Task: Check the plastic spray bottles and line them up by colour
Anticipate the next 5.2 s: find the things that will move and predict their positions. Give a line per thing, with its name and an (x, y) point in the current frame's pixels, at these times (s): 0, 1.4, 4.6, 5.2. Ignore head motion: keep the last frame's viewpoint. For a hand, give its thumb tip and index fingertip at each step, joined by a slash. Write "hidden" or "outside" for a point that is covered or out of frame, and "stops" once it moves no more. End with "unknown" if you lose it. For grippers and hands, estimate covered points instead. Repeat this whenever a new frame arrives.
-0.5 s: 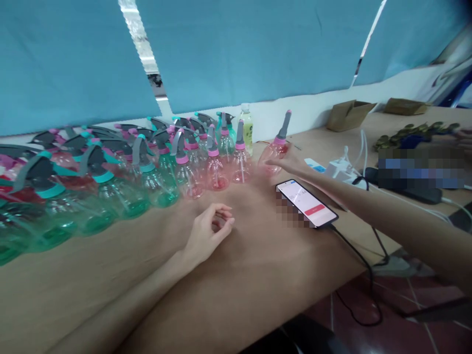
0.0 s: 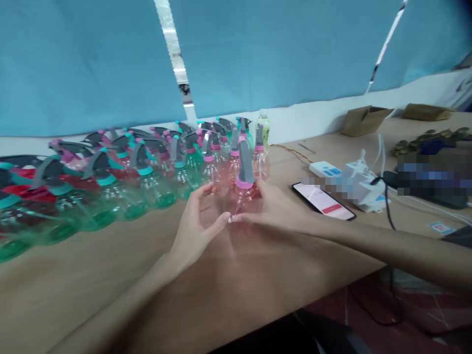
pink spray bottle with grey trigger head: (246, 195) hidden hidden (188, 225)
right hand: (231, 225)/(234, 188) (223, 233)/(220, 208) (225, 225)/(221, 208) (224, 225)/(220, 208)

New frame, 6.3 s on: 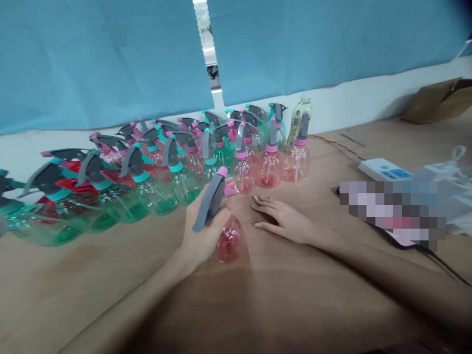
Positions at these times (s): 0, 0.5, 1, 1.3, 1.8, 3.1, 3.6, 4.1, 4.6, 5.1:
left hand: (226, 208)/(230, 186) (226, 208)/(227, 201) (226, 207)/(227, 200) (226, 209)/(230, 192) (225, 208)/(227, 189) (226, 210)/(227, 194) (226, 210)/(225, 201) (225, 210)/(227, 198) stops

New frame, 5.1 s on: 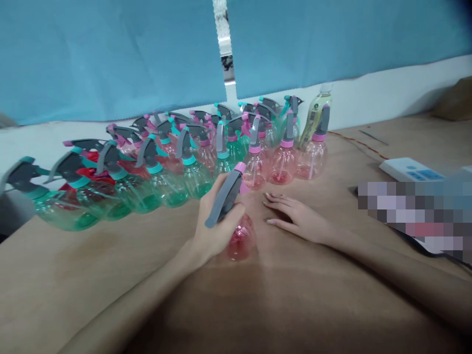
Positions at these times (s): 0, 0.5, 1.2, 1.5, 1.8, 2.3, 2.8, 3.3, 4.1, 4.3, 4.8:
left hand: (239, 205)/(241, 189) (241, 205)/(239, 195) (239, 204)/(242, 191) (239, 204)/(241, 200) (238, 205)/(238, 200) (239, 205)/(238, 202) (239, 206)/(238, 201) (237, 206)/(236, 204) (237, 204)/(236, 205) (237, 205)/(237, 203) (238, 203)/(240, 197)

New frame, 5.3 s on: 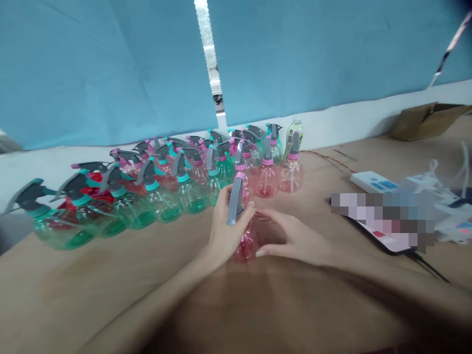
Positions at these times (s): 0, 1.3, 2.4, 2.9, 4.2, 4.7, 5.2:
pink spray bottle with grey trigger head: (243, 229) (320, 167) (311, 166) (316, 168) stops
green spray bottle with grey trigger head: (55, 223) (55, 223) (55, 223) (55, 223) hidden (27, 269) (131, 287)
left hand: (251, 204)/(243, 189) (292, 208)/(288, 198) (286, 209)/(285, 201) (238, 238)/(241, 232) unknown
right hand: (260, 254)/(252, 211) (319, 166)/(321, 164) (313, 173)/(325, 149) (260, 219)/(263, 189) (75, 292)/(71, 271) (83, 308)/(90, 269) (138, 334)/(140, 264)

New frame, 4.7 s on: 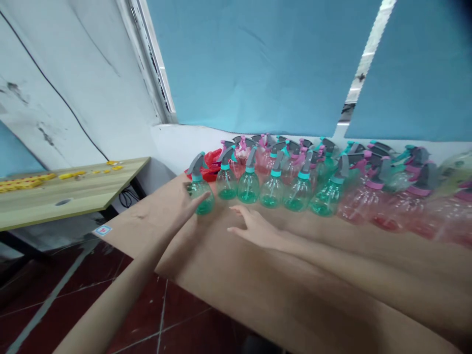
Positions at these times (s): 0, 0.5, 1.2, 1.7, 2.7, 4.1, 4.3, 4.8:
green spray bottle with grey trigger head: (200, 191) (313, 243) outside outside (454, 218) (439, 219) (430, 220) (429, 220)
right hand: (229, 231)/(230, 208) (282, 272)/(279, 222) (418, 293)/(391, 228) (401, 277)/(380, 219) (396, 270)/(377, 236) (394, 266)/(376, 237) stops

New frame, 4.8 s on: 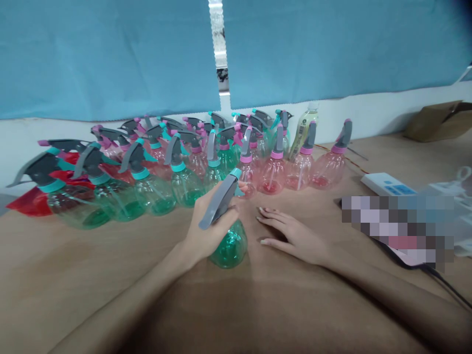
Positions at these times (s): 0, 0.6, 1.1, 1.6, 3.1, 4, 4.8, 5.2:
left hand: (238, 207)/(243, 190) (239, 207)/(243, 190) (238, 206)/(243, 194) (234, 208)/(241, 198) (234, 209)/(243, 183) (236, 208)/(243, 185) (236, 207)/(240, 202) (237, 208)/(241, 202)

